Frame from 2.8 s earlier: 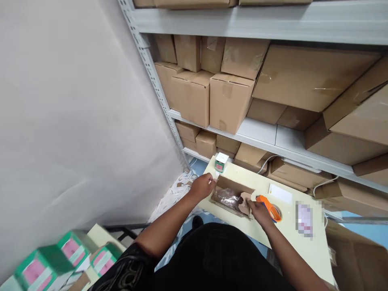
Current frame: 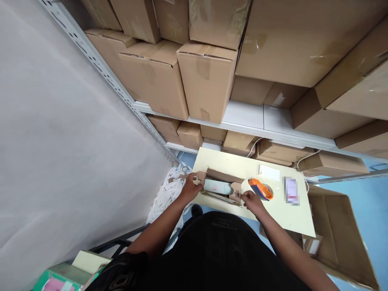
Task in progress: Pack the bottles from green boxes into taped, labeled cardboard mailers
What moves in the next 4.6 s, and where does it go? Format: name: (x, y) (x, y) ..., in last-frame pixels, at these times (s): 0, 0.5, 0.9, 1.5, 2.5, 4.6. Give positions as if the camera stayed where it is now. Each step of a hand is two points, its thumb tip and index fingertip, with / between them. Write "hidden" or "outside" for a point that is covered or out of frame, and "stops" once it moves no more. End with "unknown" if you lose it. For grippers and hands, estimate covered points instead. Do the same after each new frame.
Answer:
small brown cardboard mailer: (219, 190) (220, 189) (217, 199) outside outside outside
green and white bottle box: (217, 188) (216, 188) (214, 201) outside outside outside
left hand: (201, 185)/(196, 175) (203, 189)/(204, 186) (201, 217)/(199, 207) outside unknown

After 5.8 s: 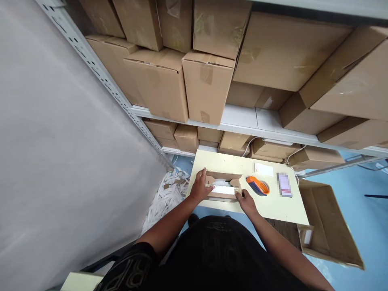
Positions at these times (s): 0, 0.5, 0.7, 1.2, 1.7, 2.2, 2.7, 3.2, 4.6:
orange and blue tape dispenser: (258, 186) (258, 186) (258, 186) (257, 183) (239, 185) (225, 183) (234, 189) (226, 184) (221, 182)
left hand: (212, 186)/(206, 169) (213, 181)/(210, 183) (214, 181)/(213, 180) (217, 184)/(220, 183) (219, 173)/(221, 181) (216, 173)/(217, 178) (207, 172)/(208, 179) (201, 170)/(204, 175) (216, 191)/(213, 174)
right hand: (237, 192)/(239, 196) (235, 194)/(239, 197) (248, 192)/(249, 192) (256, 185)/(259, 184) (243, 183)/(239, 180) (227, 181)/(225, 179) (233, 186)/(233, 185) (227, 182)/(228, 181) (223, 180)/(224, 180)

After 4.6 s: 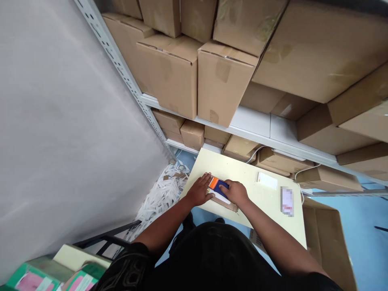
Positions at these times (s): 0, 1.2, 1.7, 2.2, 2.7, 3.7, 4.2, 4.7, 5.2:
small brown cardboard mailer: (220, 196) (224, 194) (222, 192) (224, 191) (227, 180) (227, 180) (227, 179) (225, 179) (224, 182)
orange and blue tape dispenser: (219, 188) (254, 213) (260, 201) (261, 203) (260, 201) (271, 212) (245, 224) (233, 215) (242, 191)
left hand: (213, 195)/(213, 177) (213, 193)/(213, 177) (208, 182)/(204, 175) (208, 196)/(208, 185) (207, 194)/(208, 186) (259, 190)/(254, 194) (240, 187)/(242, 186) (237, 177)/(239, 169) (213, 203)/(216, 185)
right hand: (221, 186)/(223, 185) (247, 201)/(250, 207) (257, 205)/(256, 198) (237, 203)/(239, 195) (254, 205)/(257, 202) (269, 208)/(268, 221) (246, 212)/(239, 221) (235, 206)/(227, 211) (244, 184)/(238, 188)

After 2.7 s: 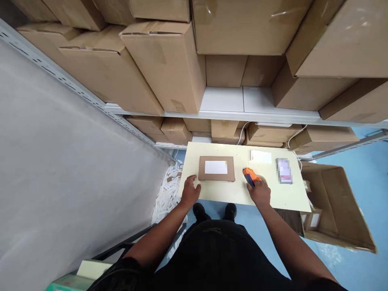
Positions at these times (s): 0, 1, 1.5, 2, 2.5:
orange and blue tape dispenser: (253, 179) (262, 187) (242, 204) (229, 198) (234, 173)
left hand: (199, 185)/(198, 177) (249, 169)/(245, 174) (232, 170)/(235, 169) (226, 161)/(226, 153) (207, 192)/(206, 174)
right hand: (250, 184)/(253, 181) (262, 184)/(263, 196) (243, 193)/(238, 203) (231, 189)/(225, 196) (236, 167)/(231, 172)

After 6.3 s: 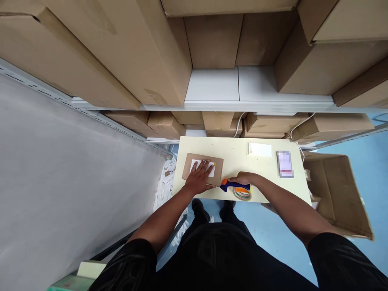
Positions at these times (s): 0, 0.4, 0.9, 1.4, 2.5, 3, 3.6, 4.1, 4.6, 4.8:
small brown cardboard mailer: (203, 170) (203, 169) (203, 170) (203, 170) (205, 173) (205, 172) (212, 163) stops
orange and blue tape dispenser: hidden (243, 190) (249, 172) (248, 92) (242, 80) stops
left hand: (215, 187)/(213, 165) (216, 185)/(213, 164) (205, 179)/(204, 167) (189, 181)/(186, 171) (190, 183)/(187, 170) (189, 169)/(189, 162) (252, 145)/(249, 146) (251, 144)/(250, 143) (252, 143)/(251, 145) (256, 142)/(254, 145)

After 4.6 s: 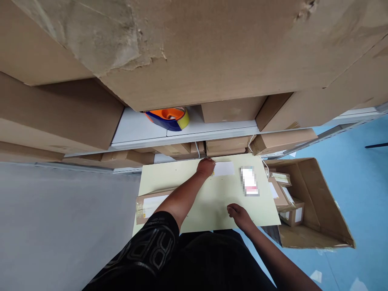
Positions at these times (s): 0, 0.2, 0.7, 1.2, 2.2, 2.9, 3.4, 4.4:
white shipping label: (224, 168) (225, 169) (227, 172) (224, 171) (224, 173) (207, 172) (206, 173) (196, 185)
left hand: (214, 165)/(214, 167) (217, 165)/(216, 167) (223, 166)/(222, 170) (215, 167)/(214, 166) (226, 170)/(223, 175) (197, 169)/(197, 171) (197, 170)/(195, 172) (187, 176)/(185, 186)
right hand: (228, 207)/(227, 209) (229, 196)/(228, 195) (226, 176)/(230, 169) unknown

